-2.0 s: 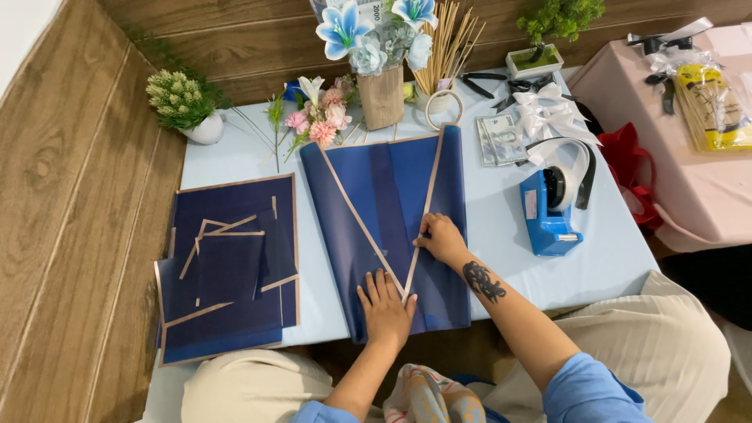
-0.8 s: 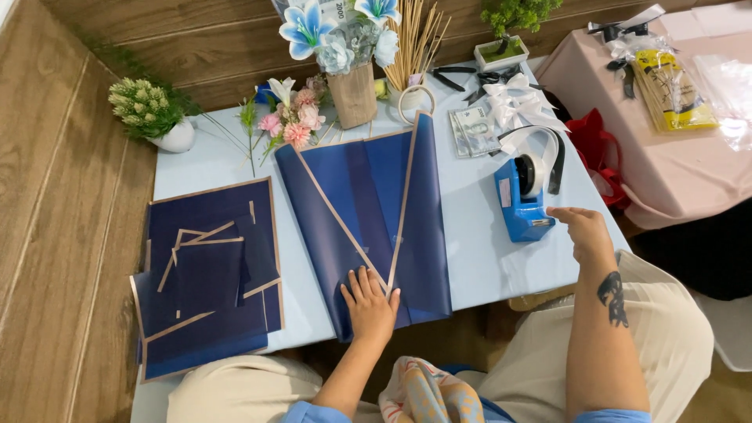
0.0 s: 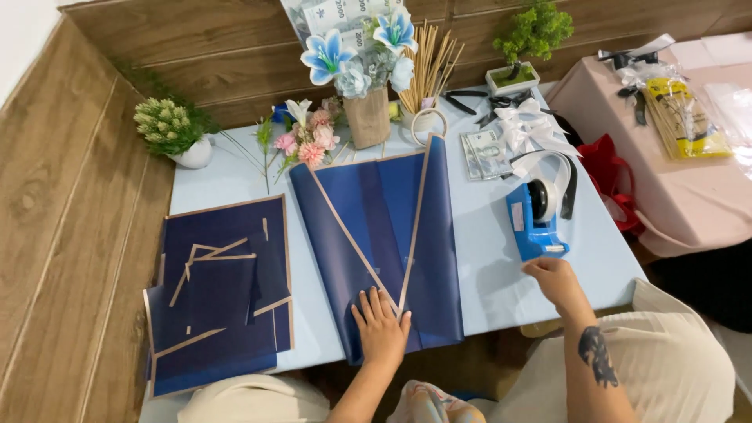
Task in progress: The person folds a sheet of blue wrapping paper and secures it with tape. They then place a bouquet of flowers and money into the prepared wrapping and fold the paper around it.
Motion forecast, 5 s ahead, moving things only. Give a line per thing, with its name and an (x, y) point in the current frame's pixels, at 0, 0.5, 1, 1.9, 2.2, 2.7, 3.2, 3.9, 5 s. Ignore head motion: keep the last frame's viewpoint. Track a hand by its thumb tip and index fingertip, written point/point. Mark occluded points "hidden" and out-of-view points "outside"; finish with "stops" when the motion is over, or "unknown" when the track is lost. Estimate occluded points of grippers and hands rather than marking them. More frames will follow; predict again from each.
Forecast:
left hand: (408, 311)/(379, 289) (415, 305)/(385, 291) (398, 237)/(383, 220) (396, 221)/(387, 201) (396, 221)/(387, 201) (396, 221)/(387, 201) (395, 221)/(387, 202) (397, 262)/(390, 251) (457, 298)/(457, 295)
right hand: (523, 262)/(524, 266) (402, 163)/(402, 159) (383, 185)/(398, 159) (378, 163)/(381, 163) (378, 166)/(383, 165) (380, 174)/(381, 168) (379, 162)/(396, 152) (560, 219)/(567, 219) (562, 256)/(563, 258)

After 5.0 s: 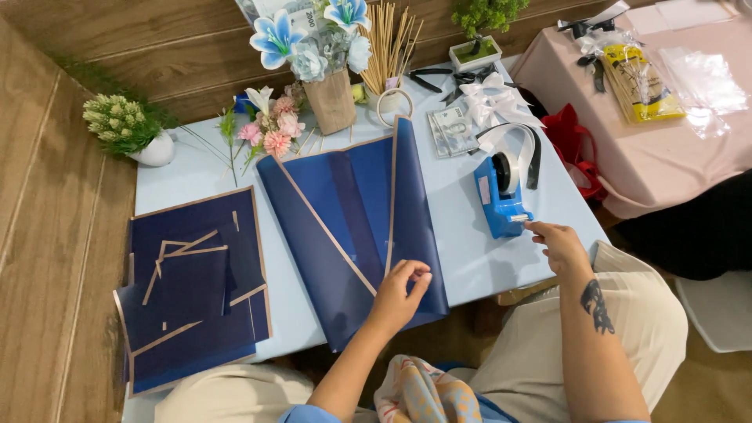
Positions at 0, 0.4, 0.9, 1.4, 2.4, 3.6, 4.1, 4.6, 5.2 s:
folded blue wrapping paper: (355, 233) (357, 233) (359, 234) (360, 236) (358, 237) (368, 243) (368, 236) (364, 255) (365, 238)
money and flower bouquet: (317, 47) (317, 47) (317, 47) (317, 47) (317, 47) (317, 47) (322, 36) (360, 151) (372, 244)
left hand: (426, 274)/(426, 272) (368, 277)/(370, 268) (361, 263)/(365, 243) (361, 260)/(367, 239) (372, 250)/(378, 239) (328, 280)/(305, 278) (331, 270)/(311, 268) (327, 267)/(302, 261) (346, 314)/(317, 300)
right hand: (528, 226)/(529, 228) (495, 237)/(494, 235) (386, 211)/(379, 222) (381, 215)/(376, 226) (398, 209)/(402, 207) (374, 119)/(378, 103) (337, 102)/(336, 79) (391, 226)/(386, 204) (398, 298)/(391, 278)

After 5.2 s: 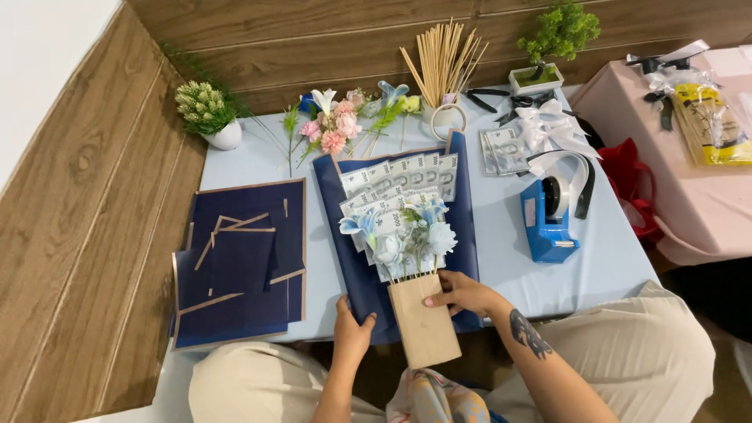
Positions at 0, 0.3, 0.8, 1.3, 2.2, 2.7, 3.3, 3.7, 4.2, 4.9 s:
folded blue wrapping paper: (401, 241) (399, 245) (397, 244) (398, 243) (393, 227) (395, 233) (395, 233) (392, 230) (393, 230) (395, 239)
left hand: (372, 311)/(346, 294) (370, 311)/(344, 297) (352, 282)/(327, 278) (349, 255)/(341, 253) (389, 285)/(370, 276) (407, 311)/(386, 293) (361, 299)/(337, 291) (388, 306)/(380, 300) (395, 307)/(387, 297) (402, 313)/(405, 314)
right hand: (426, 302)/(421, 284) (426, 300)/(430, 288) (467, 259)/(487, 246) (463, 243)/(479, 223) (435, 270)/(438, 261) (428, 304)/(435, 285) (469, 283)/(485, 269) (448, 291)/(447, 292) (444, 283)/(442, 281) (441, 304)/(442, 289)

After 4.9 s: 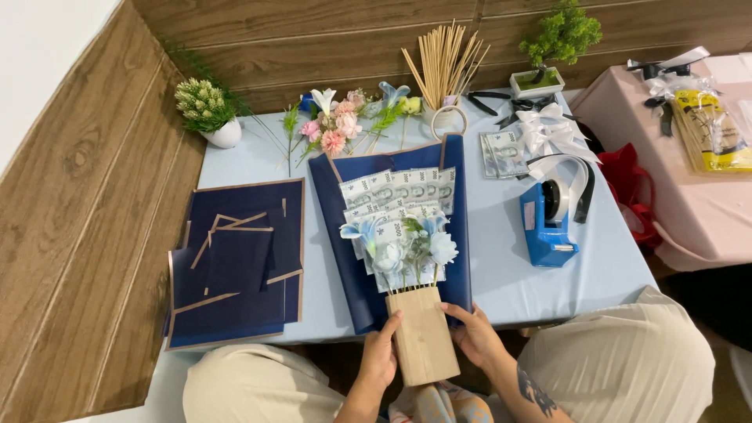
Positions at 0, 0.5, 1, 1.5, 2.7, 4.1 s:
money and flower bouquet: (403, 253) (414, 265) (403, 247) (394, 256) (400, 259) (403, 265)
left hand: (401, 312)/(404, 314) (344, 310)/(350, 305) (348, 304)/(328, 295) (349, 307)/(338, 300) (385, 315)/(379, 305) (351, 298)/(384, 310)
right hand: (440, 304)/(441, 289) (459, 353)/(476, 345) (433, 335)/(440, 316) (422, 341)/(430, 333) (450, 300)/(445, 289) (443, 328)/(440, 314)

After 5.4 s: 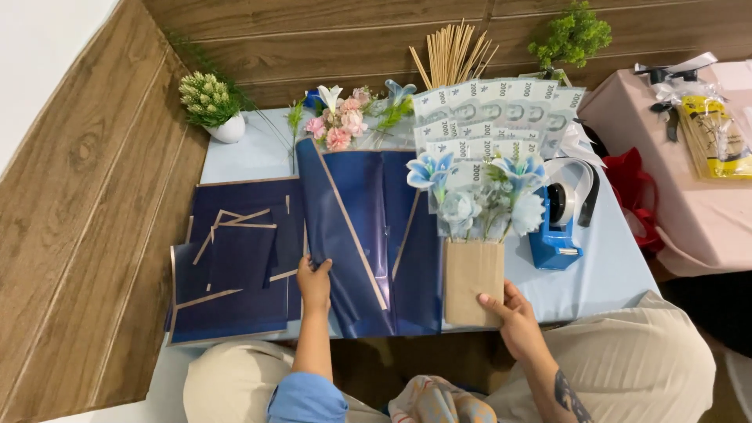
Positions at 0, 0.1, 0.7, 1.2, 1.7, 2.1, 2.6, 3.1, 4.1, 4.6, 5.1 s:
folded blue wrapping paper: (374, 241) (372, 246) (380, 248) (365, 269) (362, 238) (360, 238) (362, 237) (361, 233) (359, 231) (364, 238) (365, 240)
left hand: (329, 259)/(320, 251) (326, 266)/(318, 259) (337, 265)/(318, 252) (314, 291)/(299, 272) (324, 269)/(293, 245) (377, 334)/(378, 288) (369, 307)/(373, 295) (336, 275)/(332, 268) (313, 262)/(306, 255) (368, 284)/(359, 277) (366, 188)/(354, 161)
right hand: (483, 297)/(484, 278) (492, 290)/(492, 273) (475, 269)/(478, 260) (413, 252)/(424, 225) (420, 224)/(421, 200) (390, 245)/(388, 240) (392, 249)/(379, 240) (392, 252)/(377, 244) (385, 243)/(372, 231) (365, 183)/(359, 169) (366, 187)/(363, 177)

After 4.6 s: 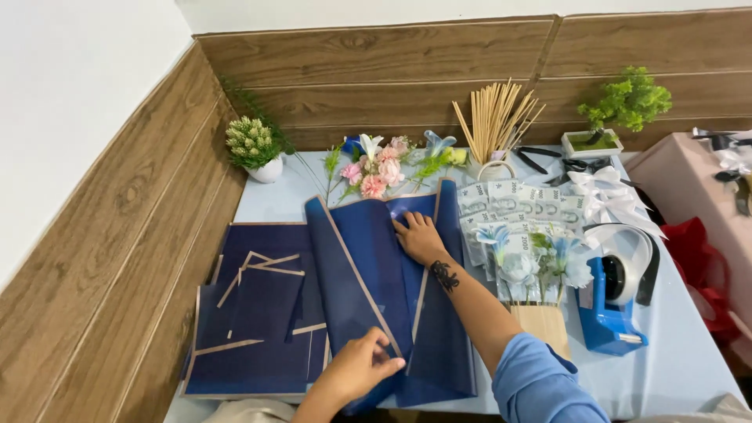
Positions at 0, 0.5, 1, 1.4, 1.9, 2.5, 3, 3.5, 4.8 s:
folded blue wrapping paper: (394, 294) (392, 293) (385, 287) (381, 286) (395, 292) (395, 292) (397, 295) (404, 316) (404, 315)
left hand: (398, 352)/(387, 340) (398, 238)/(387, 209) (378, 218)/(377, 217) (375, 220)/(369, 215) (396, 218)/(388, 222) (418, 392)/(403, 346) (440, 406)/(431, 362) outside/(435, 384) outside/(434, 383)
right hand: (396, 232)/(391, 217) (397, 236)/(394, 225) (393, 233)/(390, 220) (393, 234)/(390, 219) (393, 264)/(399, 263) (403, 262)/(409, 264) (407, 268)/(414, 257) (413, 279)/(420, 286) (413, 279)/(424, 281)

